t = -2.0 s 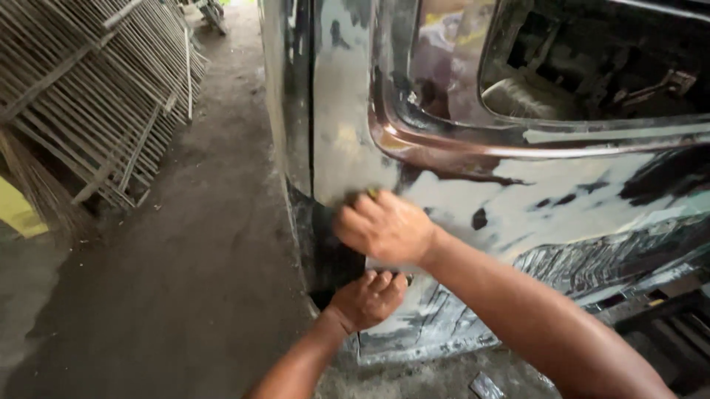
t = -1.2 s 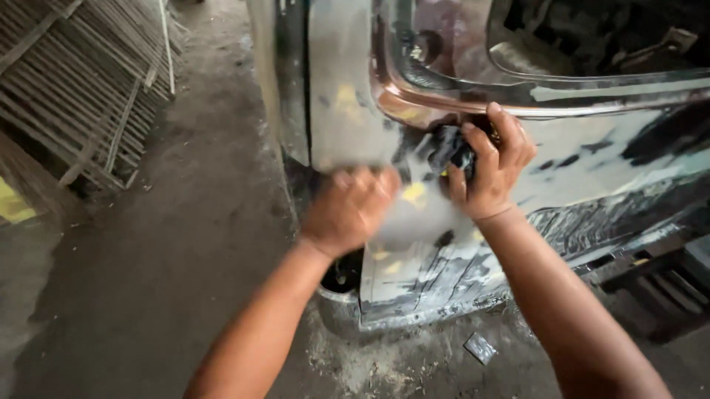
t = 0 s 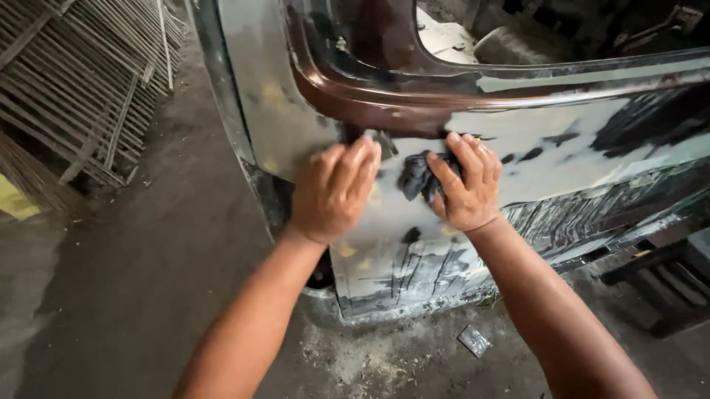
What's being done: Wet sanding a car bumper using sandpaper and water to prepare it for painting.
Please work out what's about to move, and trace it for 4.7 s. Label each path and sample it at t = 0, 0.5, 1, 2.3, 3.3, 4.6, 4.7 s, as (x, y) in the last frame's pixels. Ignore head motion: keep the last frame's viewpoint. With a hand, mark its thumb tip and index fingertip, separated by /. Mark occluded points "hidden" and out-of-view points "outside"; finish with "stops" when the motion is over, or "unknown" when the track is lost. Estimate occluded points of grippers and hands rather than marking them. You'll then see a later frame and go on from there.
yellow and dark grey rag: (423, 176) (489, 154) (517, 146) (574, 120) (577, 121) (439, 123) (399, 163)
sandpaper-wrapped sanding block: (373, 145) (417, 127) (465, 152) (458, 240) (470, 240) (373, 190) (355, 168)
left hand: (371, 166)/(375, 143) (420, 162)/(427, 138) (458, 174)/(468, 150) (464, 262)/(468, 245) (477, 256)/(478, 242) (373, 210)/(372, 193) (358, 183)/(353, 165)
right hand: (434, 186)/(435, 155) (492, 163)/(509, 129) (517, 155)/(539, 121) (576, 127)/(597, 93) (577, 128)/(597, 95) (427, 142)/(440, 128) (406, 187)/(407, 180)

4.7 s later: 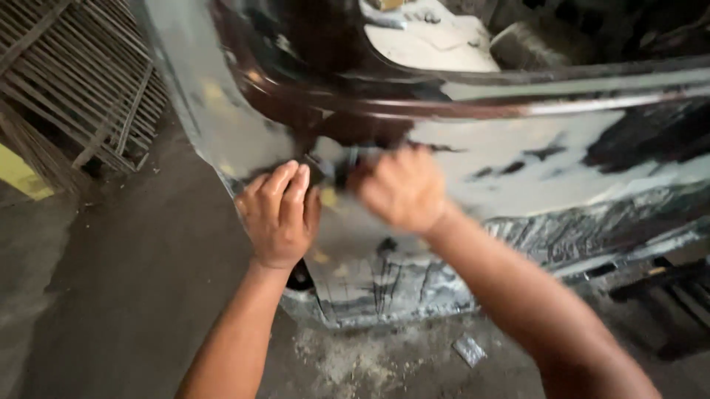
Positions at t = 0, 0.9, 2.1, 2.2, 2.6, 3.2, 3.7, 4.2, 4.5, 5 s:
yellow and dark grey rag: (361, 168) (311, 232) (437, 234) (439, 234) (430, 238) (421, 246) (368, 247) (432, 146) (440, 192) (422, 190)
sandpaper-wrapped sanding block: (311, 172) hidden (424, 208) (419, 212) (422, 218) (421, 218) (466, 209) (451, 251) (438, 232) (443, 262)
left hand: (315, 187)/(306, 169) (314, 276)/(322, 262) (409, 238)/(422, 211) (401, 256)/(416, 230) (403, 243)/(417, 236) (402, 247)/(416, 245) (352, 248)/(351, 246) (445, 169)/(445, 140) (440, 201)/(447, 189) (455, 209)/(458, 197)
right hand: (367, 193)/(367, 186) (317, 253)/(303, 249) (438, 214)/(438, 220) (441, 215)/(448, 221) (441, 220)/(451, 229) (413, 213)/(439, 222) (461, 201)/(483, 199) (448, 248)/(461, 250) (425, 217)/(445, 208) (442, 255)/(454, 257)

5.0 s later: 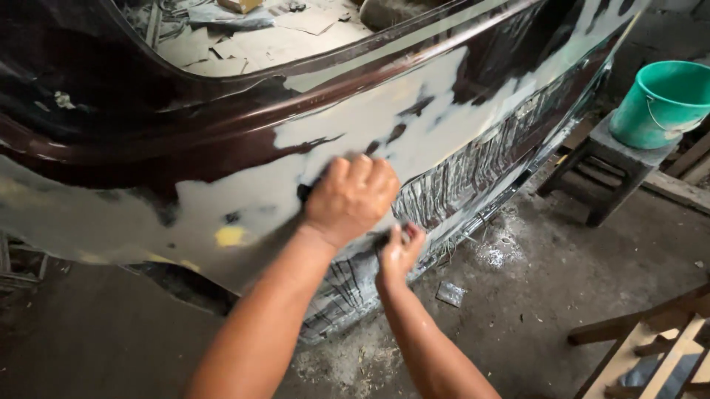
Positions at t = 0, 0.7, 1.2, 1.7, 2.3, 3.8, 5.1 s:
yellow and dark grey rag: (346, 180) (359, 123) (350, 172) (351, 176) (332, 178) (295, 189) (306, 188)
sandpaper-wrapped sanding block: (397, 235) (379, 207) (393, 243) (388, 261) (392, 244) (366, 242) (414, 231)
left hand: (384, 184)/(382, 172) (364, 140)/(362, 130) (357, 179)/(355, 167) (354, 184)/(353, 172) (333, 182)/(333, 166) (293, 190)/(293, 176) (306, 181)/(303, 177)
right hand: (394, 229)/(405, 226) (376, 212)/(392, 202) (396, 235)/(406, 231) (396, 251)/(395, 258) (401, 233)/(409, 232) (357, 243)/(374, 235) (415, 223)/(428, 217)

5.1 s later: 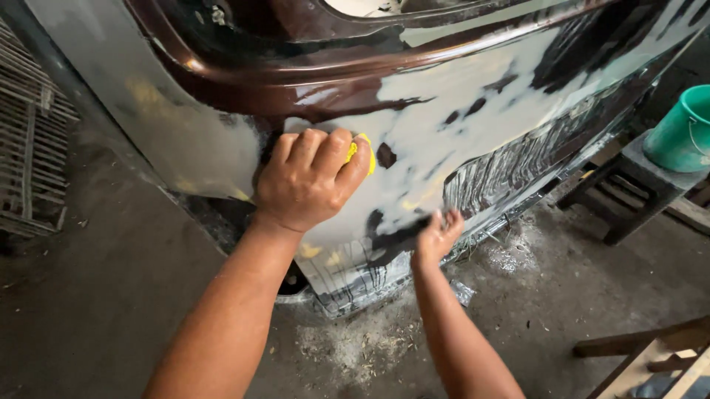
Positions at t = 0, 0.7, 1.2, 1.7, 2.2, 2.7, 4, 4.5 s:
yellow and dark grey rag: (357, 153) (328, 158) (304, 199) (288, 199) (224, 166) (253, 177) (272, 181) (313, 172)
sandpaper-wrapped sanding block: (435, 222) (355, 227) (364, 245) (360, 253) (308, 269) (294, 255) (303, 251) (340, 208)
left hand: (357, 147)/(356, 141) (328, 166)/(328, 153) (309, 205)/(306, 196) (289, 207)/(289, 195) (226, 153)/(214, 148) (253, 180)/(248, 163) (274, 179)/(263, 171) (312, 177)/(307, 171)
right hand: (437, 213)/(451, 209) (346, 229)/(354, 219) (367, 248)/(369, 254) (368, 244)/(367, 251) (309, 278)/(299, 270) (298, 273)/(280, 267) (322, 269)/(289, 268) (332, 239)/(325, 230)

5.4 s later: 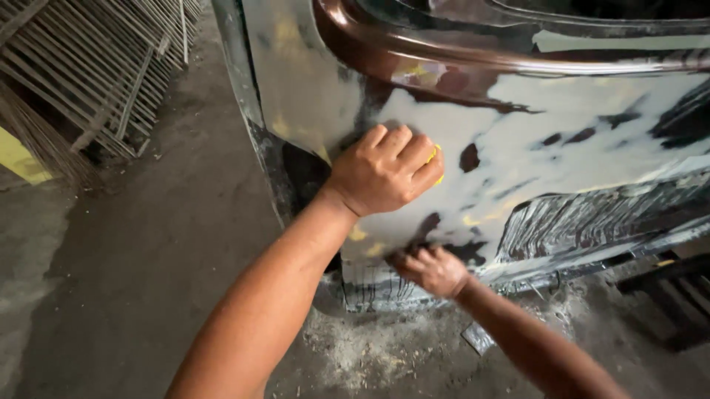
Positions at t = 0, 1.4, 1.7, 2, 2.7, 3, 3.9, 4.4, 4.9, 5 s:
yellow and dark grey rag: (433, 162) (432, 120) (417, 85) (413, 95) (404, 90) (404, 98) (408, 114) (407, 115) (417, 111) (419, 112)
sandpaper-wrapped sanding block: (406, 259) (375, 246) (391, 170) (373, 221) (424, 163) (385, 220) (403, 218) (387, 236) (368, 216) (420, 167)
left hand: (431, 155)/(431, 148) (429, 121)/(419, 114) (408, 91)/(406, 73) (408, 98)/(408, 75) (404, 98)/(405, 65) (403, 92)/(402, 69) (407, 111)/(407, 97) (406, 112)/(407, 94) (416, 111)/(410, 98) (416, 110)/(412, 94)
right hand: (411, 271)/(390, 260) (388, 252)/(364, 236) (376, 200)/(364, 182) (374, 250)/(351, 226) (416, 180)/(408, 158) (392, 237)/(367, 226) (412, 239)/(389, 227) (389, 253)/(375, 238) (375, 233)/(369, 221) (408, 178)/(414, 178)

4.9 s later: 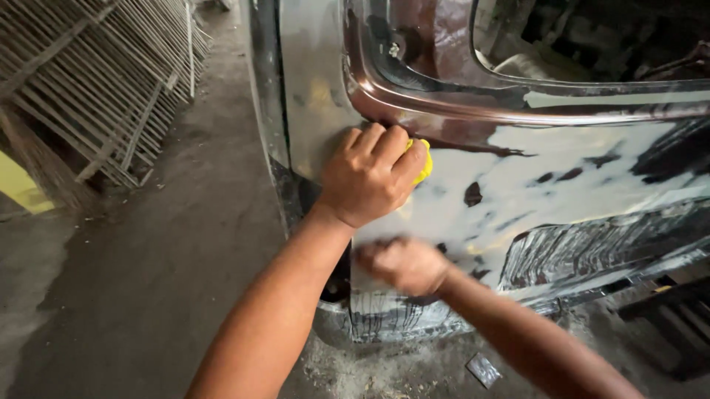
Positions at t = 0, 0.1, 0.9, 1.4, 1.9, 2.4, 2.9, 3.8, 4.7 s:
yellow and dark grey rag: (419, 161) (421, 162) (414, 159) (417, 162) (423, 160) (417, 170) (533, 281) outside outside
sandpaper-wrapped sanding block: (374, 253) (422, 207) (426, 275) (411, 274) (400, 279) (407, 276) (547, 283) outside outside
left hand: (418, 161)/(413, 150) (419, 160)/(415, 147) (411, 167)/(415, 144) (414, 159)/(417, 143) (420, 159)/(422, 140) (413, 170)/(418, 154) (543, 269)/(538, 266) outside outside
right hand: (380, 269)/(374, 258) (411, 217)/(417, 217) (441, 293)/(419, 285) (421, 290)/(401, 283) (407, 295)/(388, 285) (422, 299)/(397, 284) (560, 293)/(560, 271) outside outside

